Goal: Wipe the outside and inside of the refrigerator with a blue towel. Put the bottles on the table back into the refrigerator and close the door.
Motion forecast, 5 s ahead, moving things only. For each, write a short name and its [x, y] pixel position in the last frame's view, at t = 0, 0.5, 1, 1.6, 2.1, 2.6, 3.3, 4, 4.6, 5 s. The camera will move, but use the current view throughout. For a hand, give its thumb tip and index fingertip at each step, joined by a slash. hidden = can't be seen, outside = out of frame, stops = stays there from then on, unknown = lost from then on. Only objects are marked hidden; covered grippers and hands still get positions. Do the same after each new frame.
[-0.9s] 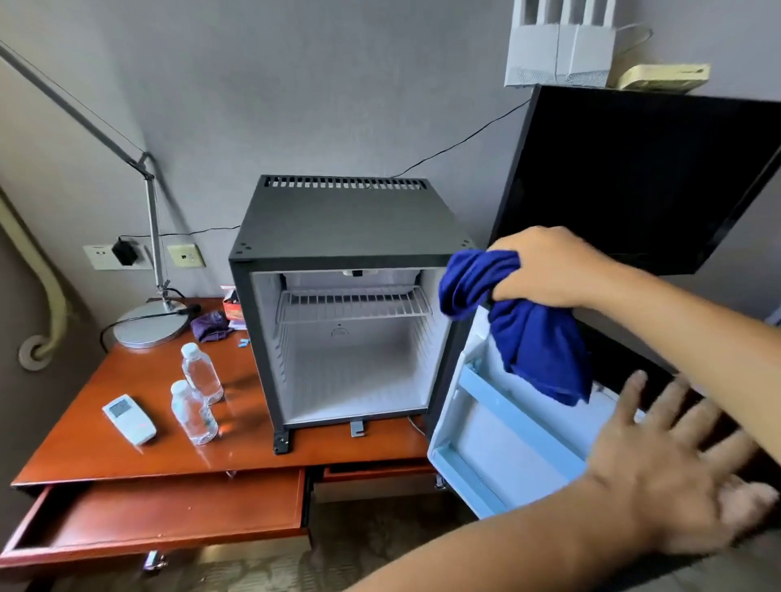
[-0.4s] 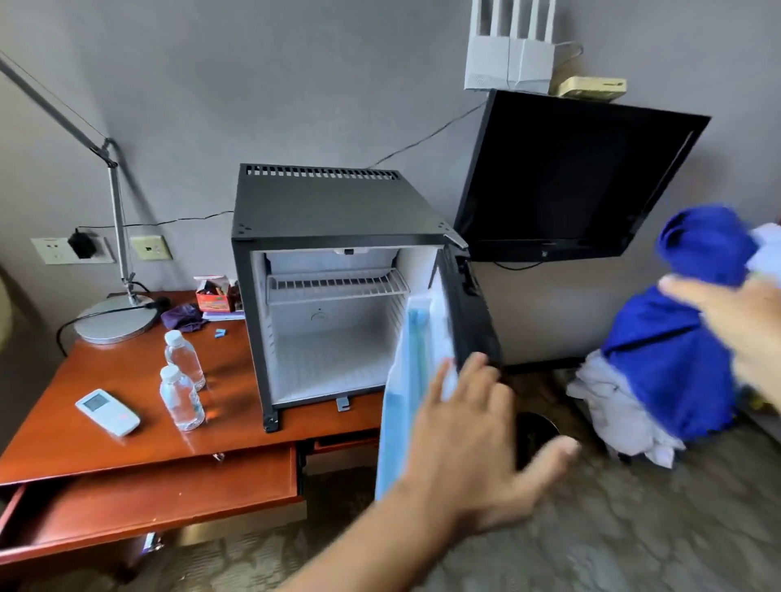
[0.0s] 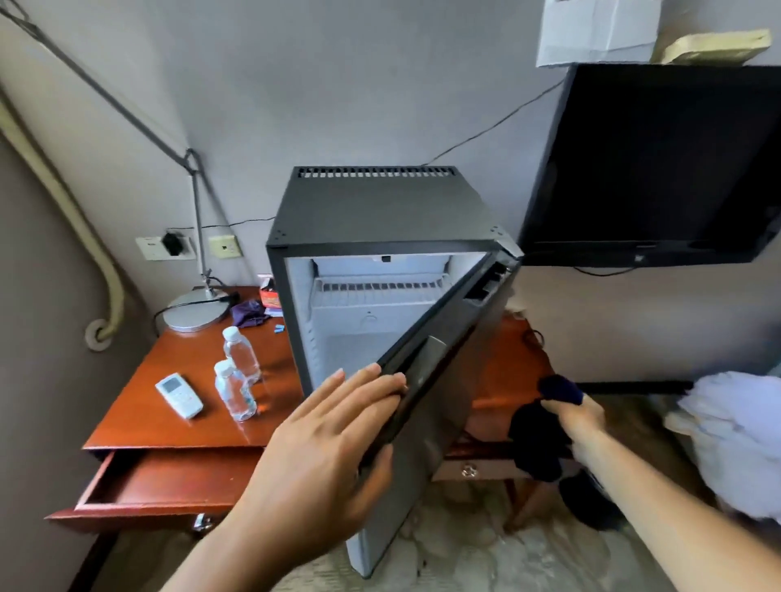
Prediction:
blue towel: [543, 430] [506, 386] hidden hidden hidden hidden hidden hidden hidden hidden
mini refrigerator door: [427, 397] [422, 400] [479, 417] [581, 415] stops
clear water bottle with white cap: [234, 392] [234, 392] [234, 392] [234, 392] [230, 395] [256, 405] [356, 339] stops
clear water bottle with white cap: [242, 354] [242, 354] [242, 354] [242, 354] [242, 354] [242, 354] [242, 354] [242, 354] [226, 379] [357, 374]
left hand: [389, 451]/[406, 402] [370, 428]/[388, 384] [294, 555]/[314, 465] [191, 468]/[197, 424] [188, 424]/[173, 400] [258, 418]/[248, 403] [307, 399]/[292, 373] [265, 396]/[250, 376] [188, 434]/[175, 408] [313, 419]/[312, 388]
right hand: [541, 404]/[561, 398] [510, 327]/[523, 304] [308, 455]/[363, 410] [331, 443]/[327, 403] [207, 393]/[214, 365] [225, 399]/[238, 373] [345, 320]/[360, 314] [249, 365]/[237, 360] [222, 371]/[223, 366] [355, 363]/[357, 360]

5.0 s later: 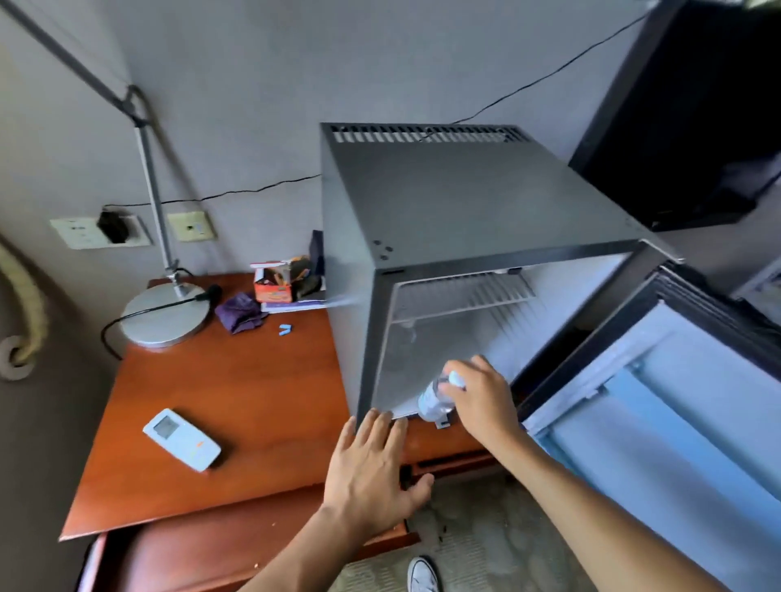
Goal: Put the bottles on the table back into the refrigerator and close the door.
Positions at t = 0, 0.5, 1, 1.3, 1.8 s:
mini refrigerator door: [671, 427] [671, 427] [671, 427] [678, 441] [583, 437]
clear water bottle with white cap: [438, 398] [435, 345] stops
left hand: [431, 480]/[401, 429] [477, 412]/[439, 362] [508, 447]/[462, 386] [537, 591]/[477, 493] outside
right hand: [444, 389]/[447, 385] [439, 326]/[437, 310] [616, 354]/[609, 320] [714, 424]/outside [739, 461]/[734, 421]

